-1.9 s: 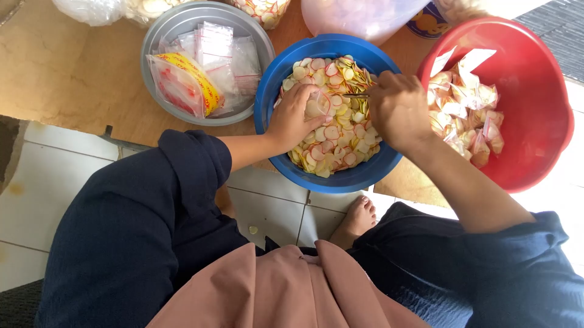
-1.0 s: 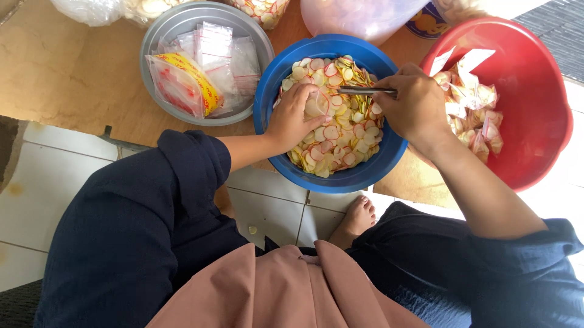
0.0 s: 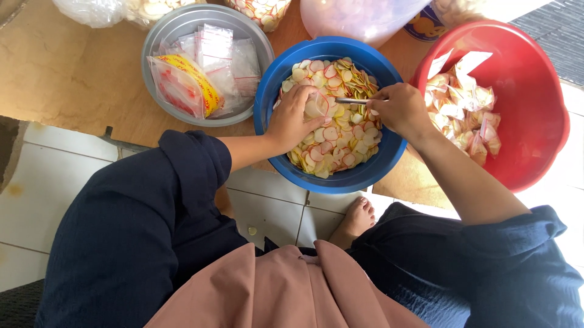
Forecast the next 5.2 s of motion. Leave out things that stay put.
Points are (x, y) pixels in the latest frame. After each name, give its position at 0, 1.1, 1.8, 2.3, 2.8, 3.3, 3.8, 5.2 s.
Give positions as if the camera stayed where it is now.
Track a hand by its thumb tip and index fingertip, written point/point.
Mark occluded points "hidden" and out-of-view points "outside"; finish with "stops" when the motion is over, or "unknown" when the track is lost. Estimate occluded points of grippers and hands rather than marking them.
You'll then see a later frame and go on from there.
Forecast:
metal tongs: (361, 101) (367, 91) (355, 110) (355, 110) (374, 87) (365, 90) (355, 109) (355, 100)
right hand: (370, 102)/(370, 101) (379, 92)/(377, 87) (368, 106)/(367, 104) (366, 109)/(365, 108) (394, 89)/(394, 86) (381, 90)/(379, 86) (368, 104)/(367, 104) (368, 99)/(367, 98)

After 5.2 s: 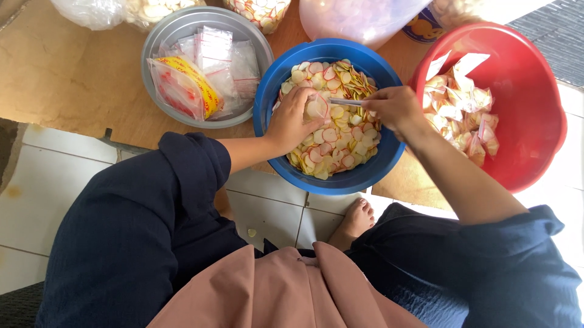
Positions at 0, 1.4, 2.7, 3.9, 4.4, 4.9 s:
metal tongs: (354, 102) (365, 98) (368, 106) (358, 107) (369, 95) (356, 102)
right hand: (367, 101)/(365, 100) (368, 97)/(377, 111) (371, 108)/(378, 109) (368, 107)/(369, 106) (387, 95)/(386, 93) (364, 102)/(366, 99)

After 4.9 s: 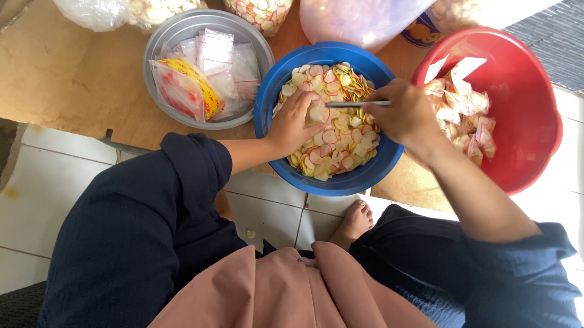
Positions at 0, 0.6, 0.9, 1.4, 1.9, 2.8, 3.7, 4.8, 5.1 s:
metal tongs: (356, 104) (360, 156) (358, 159) (341, 141) (380, 103) (367, 121) (360, 118) (357, 116) (358, 112)
small clear zip bag of crackers: (318, 112) (340, 105) (354, 119) (304, 106) (308, 111) (316, 113) stops
left hand: (328, 128)/(319, 100) (354, 114)/(345, 91) (367, 116)/(367, 106) (320, 113)/(301, 96) (322, 123)/(310, 98) (326, 127)/(313, 103) (325, 131)/(317, 105) stops
right hand: (364, 104)/(365, 101) (364, 153)/(373, 146) (382, 124)/(384, 119) (341, 154)/(351, 145) (391, 118)/(393, 108) (382, 120)/(386, 129) (367, 128)/(372, 115) (365, 113)/(373, 122) (364, 112)/(372, 119)

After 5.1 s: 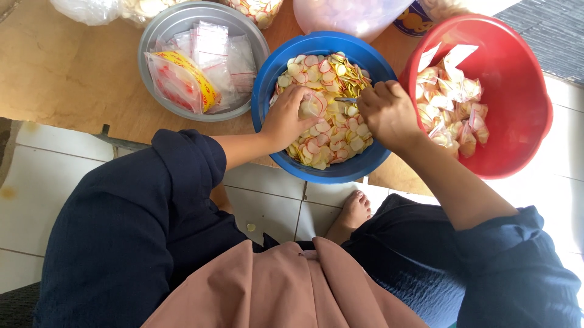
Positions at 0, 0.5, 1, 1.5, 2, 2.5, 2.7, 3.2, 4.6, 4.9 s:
metal tongs: (354, 100) (367, 112) (367, 110) (365, 106) (359, 100) (337, 106) (362, 115) (365, 150) stops
small clear zip bag of crackers: (313, 107) (312, 105) (311, 106) (311, 106) (312, 107) (311, 108) (311, 105) (351, 109) (347, 96) (352, 100)
left hand: (320, 120)/(310, 96) (320, 121)/(310, 95) (320, 121)/(311, 95) (320, 121)/(310, 96) (321, 122)/(312, 95) (320, 122)/(313, 97) (320, 119)/(311, 94) (360, 114)/(353, 89) (356, 73)/(357, 70) (362, 74)/(359, 73)
right hand: (360, 100)/(368, 107) (376, 117)/(382, 111) (373, 116)/(376, 109) (369, 108)/(374, 103) (371, 108)/(375, 100) (347, 113)/(351, 109) (364, 121)/(375, 117) (371, 90)/(363, 78) (384, 80)/(378, 84) (387, 82)/(380, 84)

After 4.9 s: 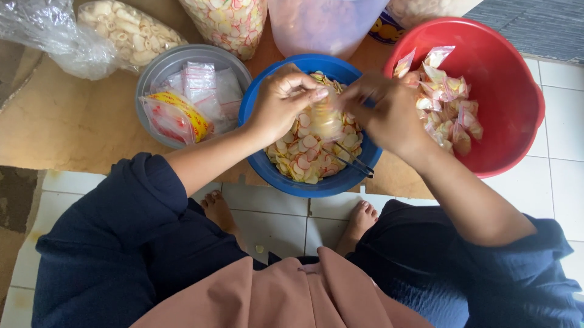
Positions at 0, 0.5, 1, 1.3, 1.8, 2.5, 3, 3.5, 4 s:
small clear zip bag of crackers: (326, 115) (327, 98) (336, 99) (362, 102) (362, 104) (407, 83) hidden hidden hidden
small clear zip bag: hidden hidden hidden hidden hidden hidden hidden (200, 72) (180, 56)
left hand: (323, 92)/(320, 91) (323, 80)/(324, 82) (335, 82)/(329, 87) (363, 79)/(361, 83) (370, 78)/(366, 86) (342, 92)/(340, 94) (226, 39)/(223, 39) (214, 104)/(212, 87) (198, 72)/(203, 82)
right hand: (344, 96)/(337, 99) (345, 91)/(339, 97) (360, 90)/(362, 90) (395, 84)/(394, 87) (392, 88)/(396, 87) (420, 80)/(421, 81) (392, 59)/(388, 56) (315, 106)/(308, 101) (317, 109)/(309, 101)

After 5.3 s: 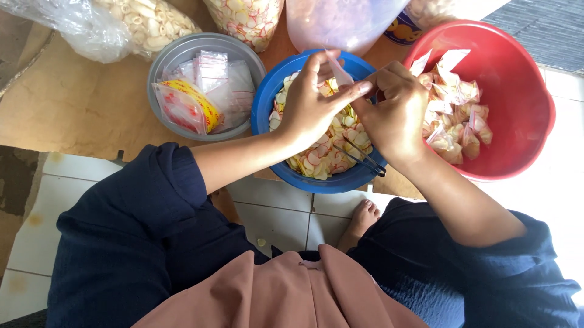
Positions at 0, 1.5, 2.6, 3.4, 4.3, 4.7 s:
metal tongs: (363, 158) (363, 158) (355, 156) (346, 122) (347, 113) (346, 118)
small clear zip bag: (340, 73) (347, 87) (316, 113) (309, 114) stops
left hand: (366, 89)/(343, 58) (360, 104)/(334, 89) (324, 121)/(327, 101) (320, 125)/(315, 99) (322, 129)/(317, 101) (319, 121)/(312, 97)
right hand: (363, 83)/(372, 98) (352, 94)/(358, 95) (349, 168)/(366, 146) (354, 131)/(358, 128) (357, 116)/(358, 111) (356, 119)/(356, 115)

